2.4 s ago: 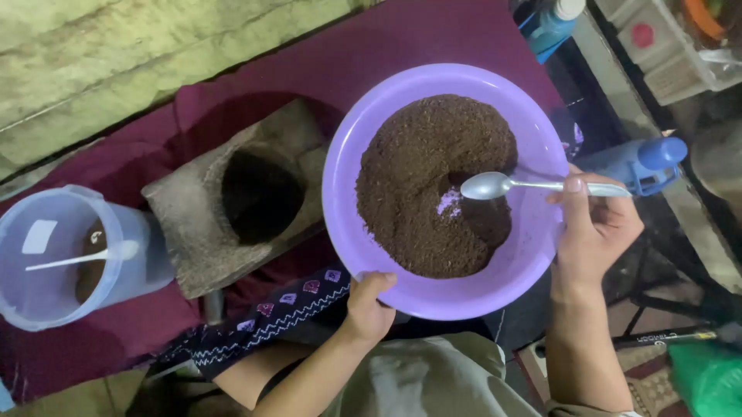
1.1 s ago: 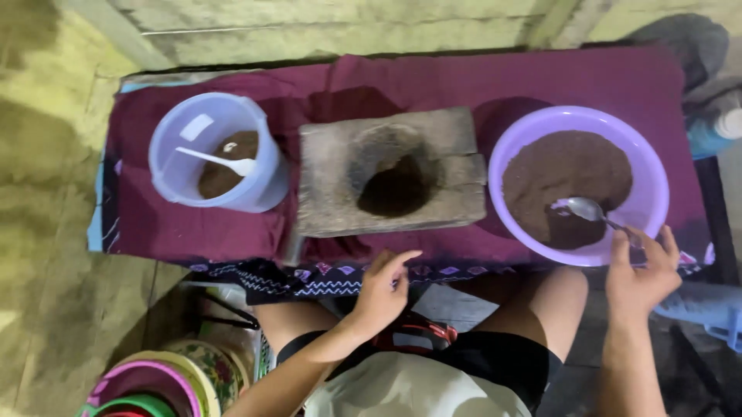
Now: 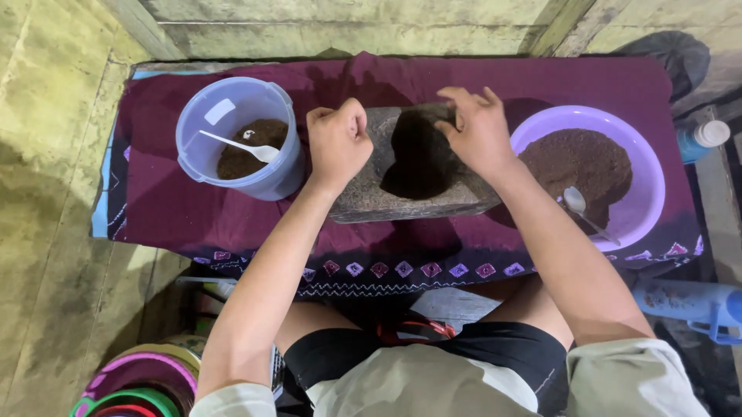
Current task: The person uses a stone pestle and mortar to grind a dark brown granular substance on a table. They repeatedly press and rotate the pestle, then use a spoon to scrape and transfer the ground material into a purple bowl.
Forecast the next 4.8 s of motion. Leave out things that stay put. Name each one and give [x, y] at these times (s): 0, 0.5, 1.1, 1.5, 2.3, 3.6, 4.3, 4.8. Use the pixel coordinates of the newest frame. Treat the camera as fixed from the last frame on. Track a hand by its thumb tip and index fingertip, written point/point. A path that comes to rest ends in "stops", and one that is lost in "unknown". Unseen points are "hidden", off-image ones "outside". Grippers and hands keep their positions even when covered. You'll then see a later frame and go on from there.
stone pestle: hidden hidden [315, 234] [312, 225] [278, 222] [393, 142] [372, 142] [369, 189]
left hand: [356, 129]/[356, 134] [367, 137]/[371, 142] [324, 192]/[319, 175] [316, 185]/[320, 176] [281, 210]/[279, 195] [423, 100]/[402, 134] [387, 99]/[376, 129] [374, 163]/[370, 195]
right hand: [444, 126]/[442, 100] [441, 121]/[455, 98] [444, 129]/[451, 107] [445, 132]/[452, 110] [445, 131]/[454, 110] [442, 135]/[451, 105] [444, 133]/[451, 105] [439, 155]/[452, 131]

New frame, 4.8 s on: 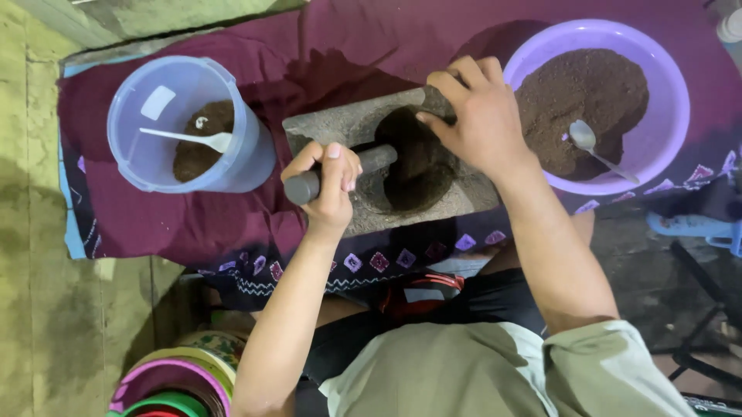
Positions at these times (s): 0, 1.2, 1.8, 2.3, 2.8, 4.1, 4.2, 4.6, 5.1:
stone pestle: [342, 173] [407, 176] [406, 168] [409, 178] [403, 204] [392, 191] [393, 179] [390, 168] [405, 167]
left hand: [336, 147]/[340, 184] [421, 143]/[416, 177] [429, 134]/[402, 178] [430, 142]/[411, 182] [416, 172]/[385, 217] [405, 155]/[401, 194] [404, 144]/[392, 185] [399, 130]/[390, 174] [425, 124]/[406, 173]
right hand: [420, 115]/[430, 84] [408, 111]/[441, 75] [408, 102]/[438, 70] [409, 107]/[442, 74] stops

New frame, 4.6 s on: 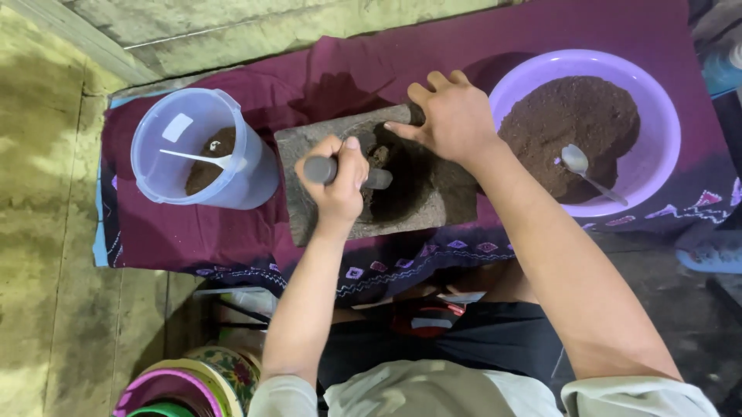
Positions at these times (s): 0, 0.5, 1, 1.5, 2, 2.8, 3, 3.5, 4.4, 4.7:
stone pestle: [347, 174] [354, 170] [333, 171] [344, 153] [369, 161] [362, 116] [364, 110] [363, 105] [379, 191] [379, 187]
left hand: [353, 139]/[347, 179] [370, 132]/[358, 177] [348, 126]/[346, 176] [359, 110]/[356, 148] [393, 129]/[386, 164] [388, 102]/[365, 92] [377, 105]/[350, 82] [373, 124]/[363, 99] [354, 135]/[318, 135] [354, 132]/[319, 131]
right hand: [389, 131]/[421, 103] [388, 130]/[420, 99] [387, 130]/[422, 103] [385, 128]/[420, 102] [387, 129]/[420, 101] [387, 122]/[418, 103] [401, 98]/[417, 98] [334, 49]/[327, 30] [413, 197]/[395, 200] [424, 195]/[397, 201]

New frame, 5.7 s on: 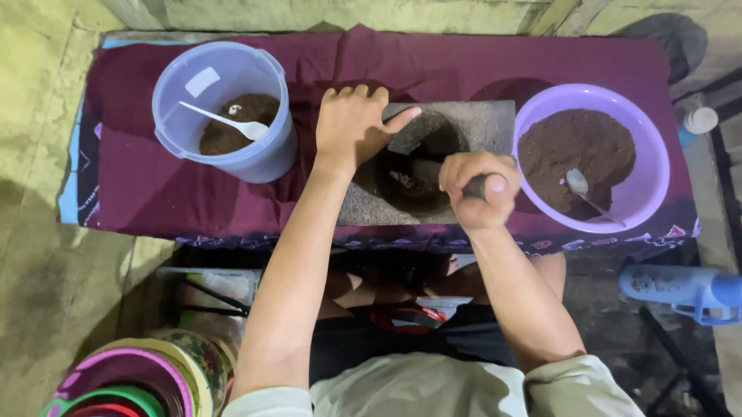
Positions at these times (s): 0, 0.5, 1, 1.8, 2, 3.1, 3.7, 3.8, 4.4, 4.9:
stone pestle: [457, 180] [485, 198] [492, 206] [468, 184] [459, 174] [459, 181] [473, 190] [494, 204] [443, 192] [472, 213]
right hand: [495, 183]/[459, 192] [546, 211]/[492, 213] [536, 226]/[486, 222] [527, 193]/[485, 195] [515, 171]/[476, 178] [524, 192]/[476, 190] [544, 187]/[490, 207] [590, 229]/[518, 229] [479, 189]/[444, 201] [539, 224]/[490, 221]

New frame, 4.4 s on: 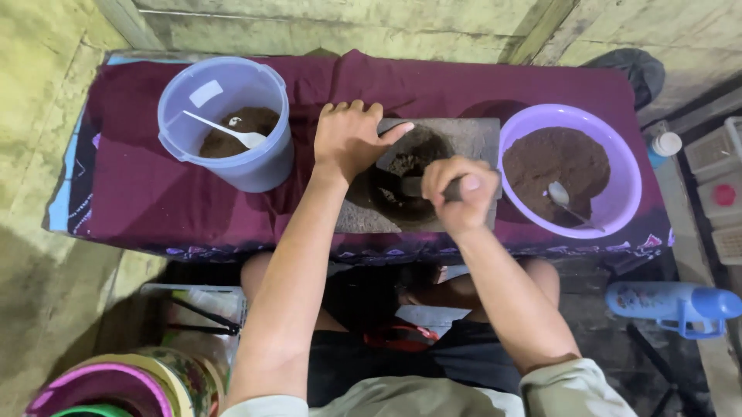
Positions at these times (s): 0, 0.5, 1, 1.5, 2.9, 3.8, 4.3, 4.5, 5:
stone pestle: [438, 188] [466, 205] [457, 207] [447, 191] [464, 190] [471, 203] [444, 191] [489, 203] [515, 200]
right hand: [472, 183]/[439, 198] [528, 211]/[483, 213] [520, 215]/[470, 221] [481, 198]/[451, 204] [526, 184]/[471, 211] [487, 196]/[447, 201] [506, 217]/[447, 213] [515, 227]/[485, 238] [564, 216]/[508, 230]

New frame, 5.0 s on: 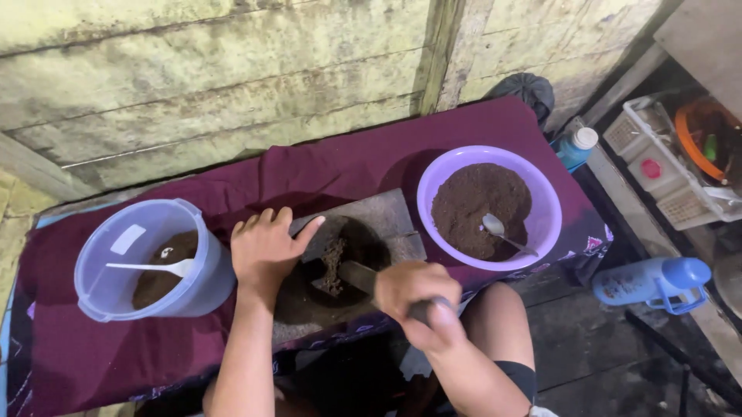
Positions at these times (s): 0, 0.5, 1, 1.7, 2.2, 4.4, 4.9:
stone pestle: [392, 292] [381, 271] [367, 272] [375, 299] [353, 302] [370, 302] [347, 281]
right hand: [430, 302]/[400, 318] [414, 271]/[383, 292] [408, 270]/[381, 281] [426, 308]/[400, 313] [399, 319]/[371, 319] [432, 340]/[396, 312] [398, 281]/[401, 283]

